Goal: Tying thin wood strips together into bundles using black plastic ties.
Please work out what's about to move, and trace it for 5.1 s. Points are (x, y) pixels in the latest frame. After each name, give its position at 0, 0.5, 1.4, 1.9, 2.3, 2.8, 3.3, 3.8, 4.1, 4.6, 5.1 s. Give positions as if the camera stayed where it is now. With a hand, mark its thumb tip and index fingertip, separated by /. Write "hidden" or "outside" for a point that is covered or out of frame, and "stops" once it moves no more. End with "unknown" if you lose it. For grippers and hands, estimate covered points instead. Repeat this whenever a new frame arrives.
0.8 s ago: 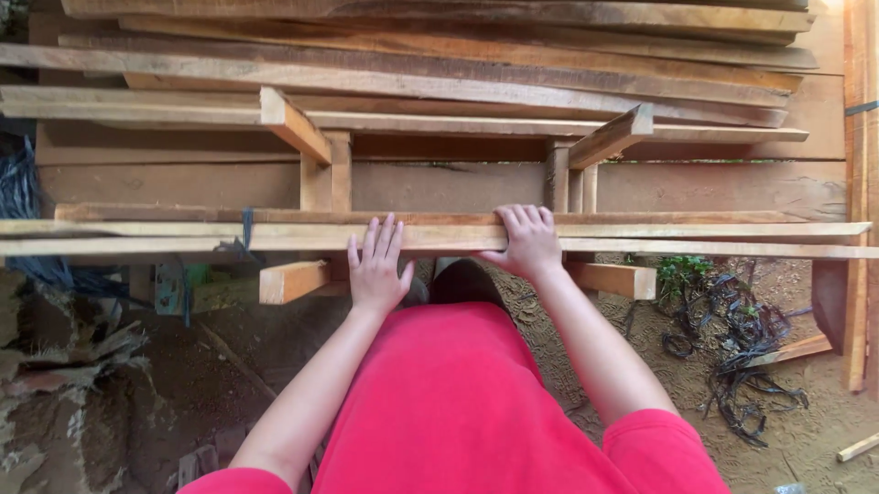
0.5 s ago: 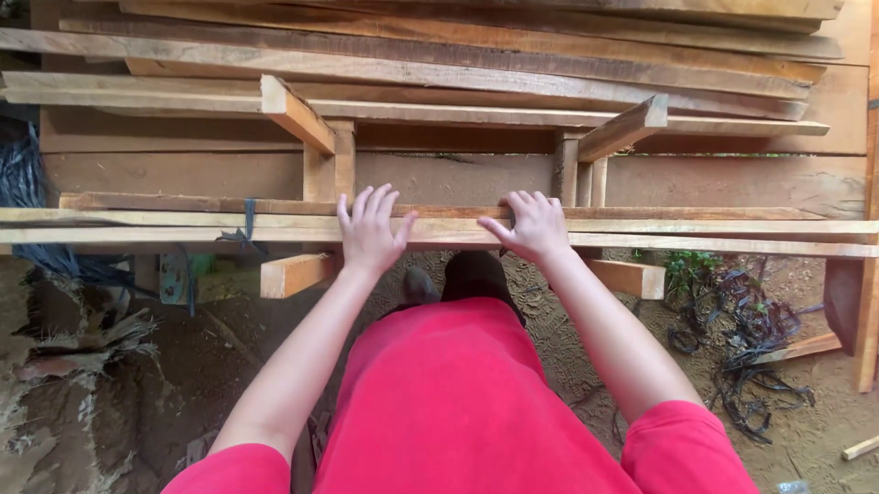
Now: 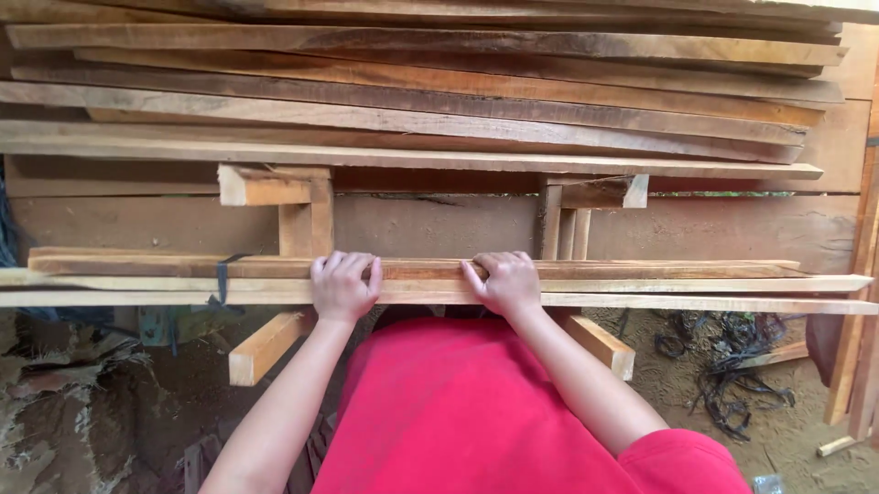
bundle of thin wood strips with black ties: (429, 281) (420, 281) (390, 249) (401, 240) (408, 241) (411, 239) (413, 238) (414, 238) (418, 242) (424, 245) (422, 249)
left hand: (375, 262)/(374, 262) (371, 260)/(372, 262) (333, 252)/(353, 250) (345, 232)/(368, 242) (349, 233)/(367, 239) (349, 235)/(369, 240) (349, 235)/(366, 239) (349, 234)/(366, 238) (331, 241)/(362, 235) (356, 236)/(378, 238) (362, 242)/(381, 246)
right hand: (468, 269)/(475, 263) (436, 291)/(454, 272) (434, 289)/(442, 217) (442, 280)/(441, 209) (438, 276)/(440, 205) (431, 269)/(438, 205) (433, 242)/(461, 229) (434, 245)/(466, 228) (442, 257)/(468, 217) (459, 273)/(469, 225) (442, 266)/(462, 235)

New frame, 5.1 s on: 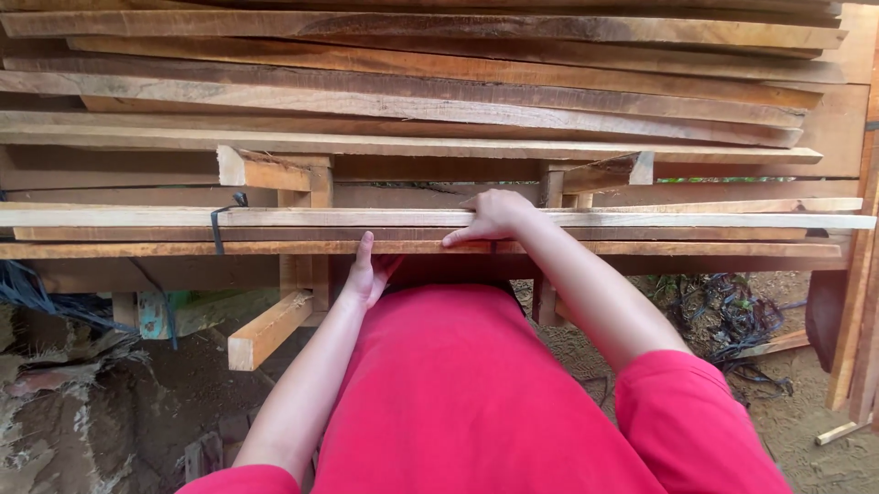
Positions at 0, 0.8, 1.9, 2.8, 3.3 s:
left hand: (366, 225)/(383, 232) (366, 237)/(388, 235) (303, 230)/(335, 238) (298, 226)/(321, 227) (301, 231)/(326, 227)
right hand: (446, 246)/(465, 218) (448, 263)/(459, 192) (480, 215)/(504, 200) stops

